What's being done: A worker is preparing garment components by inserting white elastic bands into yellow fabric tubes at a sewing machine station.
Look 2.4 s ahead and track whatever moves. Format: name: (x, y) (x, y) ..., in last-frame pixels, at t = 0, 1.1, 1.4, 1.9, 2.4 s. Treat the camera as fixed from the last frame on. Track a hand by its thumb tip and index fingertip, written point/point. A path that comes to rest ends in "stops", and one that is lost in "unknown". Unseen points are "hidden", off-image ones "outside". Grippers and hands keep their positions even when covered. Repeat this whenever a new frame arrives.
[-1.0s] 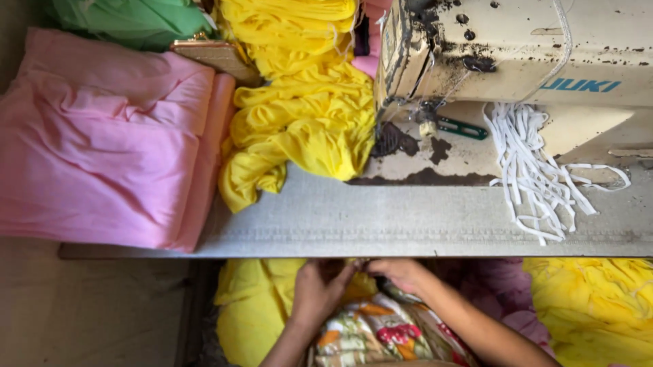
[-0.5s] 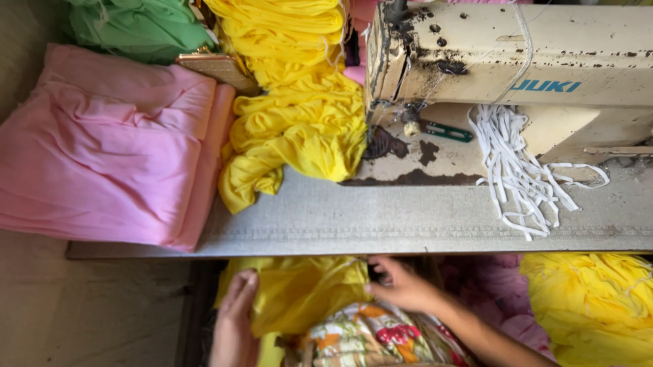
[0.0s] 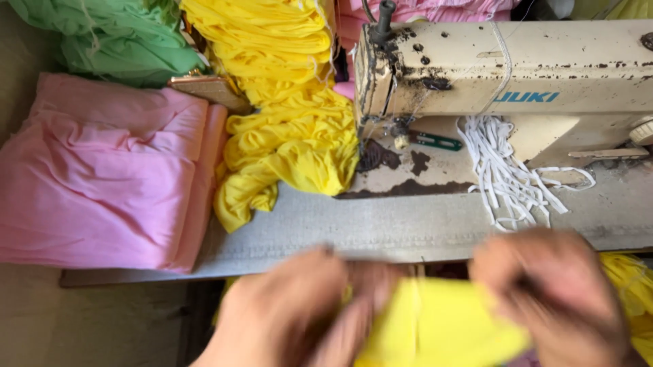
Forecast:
yellow fabric piece with white seam: (434, 321) (361, 226) (373, 217) (356, 220) (356, 220)
white elastic band: hidden (492, 167) (428, 171) (348, 230) (330, 194)
left hand: (372, 259)/(391, 248) (345, 139)/(344, 138) (374, 196)/(382, 171) (251, 256)/(264, 244) (205, 217)/(210, 209)
right hand: (471, 286)/(481, 308) (495, 164)/(496, 157) (437, 184)/(426, 178) (416, 224)/(410, 218) (450, 188)/(446, 180)

